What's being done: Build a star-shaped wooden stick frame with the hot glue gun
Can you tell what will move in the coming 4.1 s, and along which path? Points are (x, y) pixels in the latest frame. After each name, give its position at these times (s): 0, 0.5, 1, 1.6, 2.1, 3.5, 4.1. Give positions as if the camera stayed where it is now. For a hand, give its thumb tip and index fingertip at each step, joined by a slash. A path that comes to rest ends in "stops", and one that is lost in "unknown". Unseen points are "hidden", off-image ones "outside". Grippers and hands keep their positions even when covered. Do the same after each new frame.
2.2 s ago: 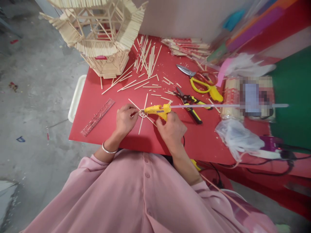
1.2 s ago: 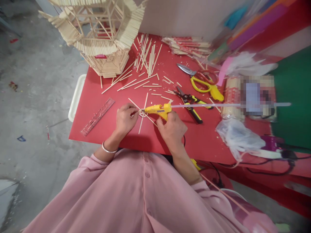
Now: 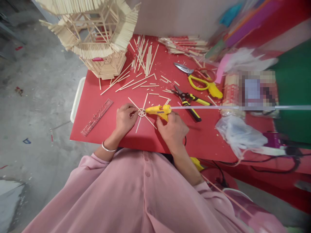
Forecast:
yellow hot glue gun: (160, 111) (182, 125) (178, 123) stops
right hand: (160, 117)/(166, 113) (178, 132)/(179, 133) (174, 125)/(173, 123) (144, 109)/(144, 112) (144, 108)/(144, 111) (146, 115)/(142, 112) (146, 115)/(142, 113)

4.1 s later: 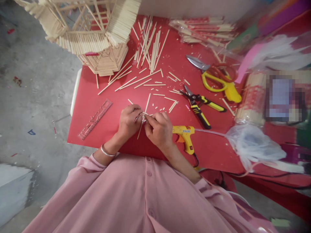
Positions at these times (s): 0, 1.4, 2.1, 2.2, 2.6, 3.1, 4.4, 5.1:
yellow hot glue gun: (184, 133) (184, 133) (184, 133) (184, 133) (184, 133) (184, 133) (185, 136) (195, 140)
left hand: (141, 113)/(143, 114) (141, 114)/(142, 116) (140, 113)/(142, 114) (139, 113)/(142, 114) (139, 113)/(142, 113) (141, 113)/(143, 113) (160, 101)/(158, 101) (144, 111)/(145, 110)
right hand: (149, 120)/(144, 117) (148, 121)/(143, 115) (147, 121)/(143, 114) (148, 121)/(143, 114) (147, 121)/(142, 114) (160, 117)/(156, 112) (184, 141)/(185, 135) (182, 143)/(183, 138)

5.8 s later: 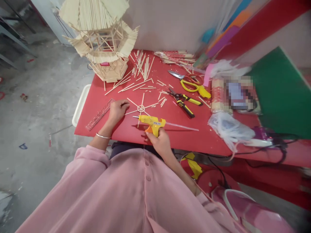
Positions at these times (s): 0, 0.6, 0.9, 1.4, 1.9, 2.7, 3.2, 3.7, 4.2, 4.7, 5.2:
yellow hot glue gun: (153, 122) (158, 107) (156, 104) (154, 105) (154, 105) (155, 106) (156, 106) (158, 106) (158, 106) stops
left hand: (128, 106)/(130, 106) (136, 105)/(138, 104) (137, 106)/(138, 108) (136, 106)/(138, 108) (137, 106)/(138, 108) (136, 106)/(138, 109) (138, 106)/(139, 109) (141, 106)/(141, 110) (142, 107)/(141, 109) (139, 107)/(142, 108) (137, 107)/(142, 108)
right hand: (149, 130)/(152, 129) (154, 114)/(162, 112) (156, 113)/(160, 110) (156, 114)/(159, 111) (156, 115)/(158, 112) (157, 116)/(159, 112) (158, 116)/(160, 114) (159, 116)/(161, 114) (158, 116)/(161, 115) (158, 117)/(160, 116) (156, 117)/(159, 117)

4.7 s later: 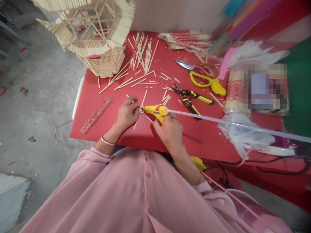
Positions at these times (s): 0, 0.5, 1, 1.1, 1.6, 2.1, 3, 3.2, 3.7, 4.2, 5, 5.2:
yellow hot glue gun: (157, 111) (155, 111) (155, 111) (156, 111) (156, 110) (156, 111) (157, 111) (158, 110) (162, 110) (181, 121) (185, 125) (188, 122)
star-shaped wooden stick frame: (141, 109) (140, 110) (140, 110) (140, 110) (140, 109) (140, 109) (140, 109) (141, 109) (141, 109) (140, 109) (140, 103) (144, 104)
left hand: (137, 108)/(140, 108) (134, 108)/(140, 108) (136, 107)/(137, 108) (136, 106)/(136, 108) (135, 106)/(136, 108) (136, 107)/(137, 108) (136, 108)/(136, 108) (137, 107)/(137, 108) (135, 106)/(136, 107) (137, 109)/(135, 108) (128, 107)/(129, 110) (133, 107)/(131, 110)
right hand: (158, 120)/(161, 118) (156, 119)/(160, 119) (156, 119)/(159, 118) (156, 119)/(160, 118) (157, 117)/(160, 117) (156, 118)/(160, 118) (157, 118)/(160, 118) (157, 118)/(161, 118) (159, 118)/(164, 117) (175, 127)/(181, 128) (188, 130)/(189, 134) (171, 121)/(177, 109)

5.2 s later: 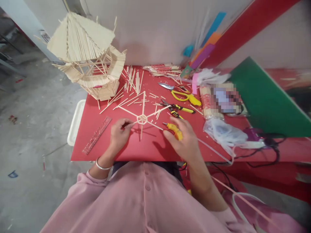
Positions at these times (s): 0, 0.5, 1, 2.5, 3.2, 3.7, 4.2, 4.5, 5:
star-shaped wooden stick frame: (142, 119) (149, 123) (150, 125) (149, 127) (151, 125) (160, 113) (149, 123) (144, 124) (138, 130)
left hand: (133, 123)/(132, 125) (143, 130)/(143, 123) (151, 124)/(149, 123) (152, 126)/(148, 125) (140, 115)/(141, 116) (137, 117)/(135, 126) (131, 125)/(129, 122) (115, 118)/(120, 124) (121, 124)/(120, 134)
right hand: (167, 130)/(169, 120) (155, 130)/(152, 134) (157, 130)/(155, 136) (158, 130)/(155, 135) (162, 129)/(156, 130) (168, 120)/(162, 123) (155, 130)/(152, 136) (151, 133)/(149, 137) (142, 141)/(146, 139)

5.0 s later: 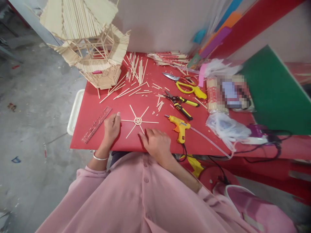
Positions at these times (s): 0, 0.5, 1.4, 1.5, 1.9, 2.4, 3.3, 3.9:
yellow hot glue gun: (180, 126) (180, 126) (180, 126) (180, 126) (180, 126) (181, 125) (178, 123) (173, 125)
left hand: (120, 114)/(119, 124) (125, 116)/(121, 123) (147, 129)/(142, 134) (148, 132)/(143, 137) (142, 125)/(138, 125) (134, 122)/(130, 125) (133, 124)/(130, 123) (136, 123)/(132, 123)
right hand: (142, 132)/(146, 130) (156, 112)/(155, 113) (144, 130)/(142, 130) (146, 132)/(145, 133) (180, 127)/(182, 130) (176, 132)/(185, 131) (175, 132)/(182, 130) (171, 133)/(177, 130)

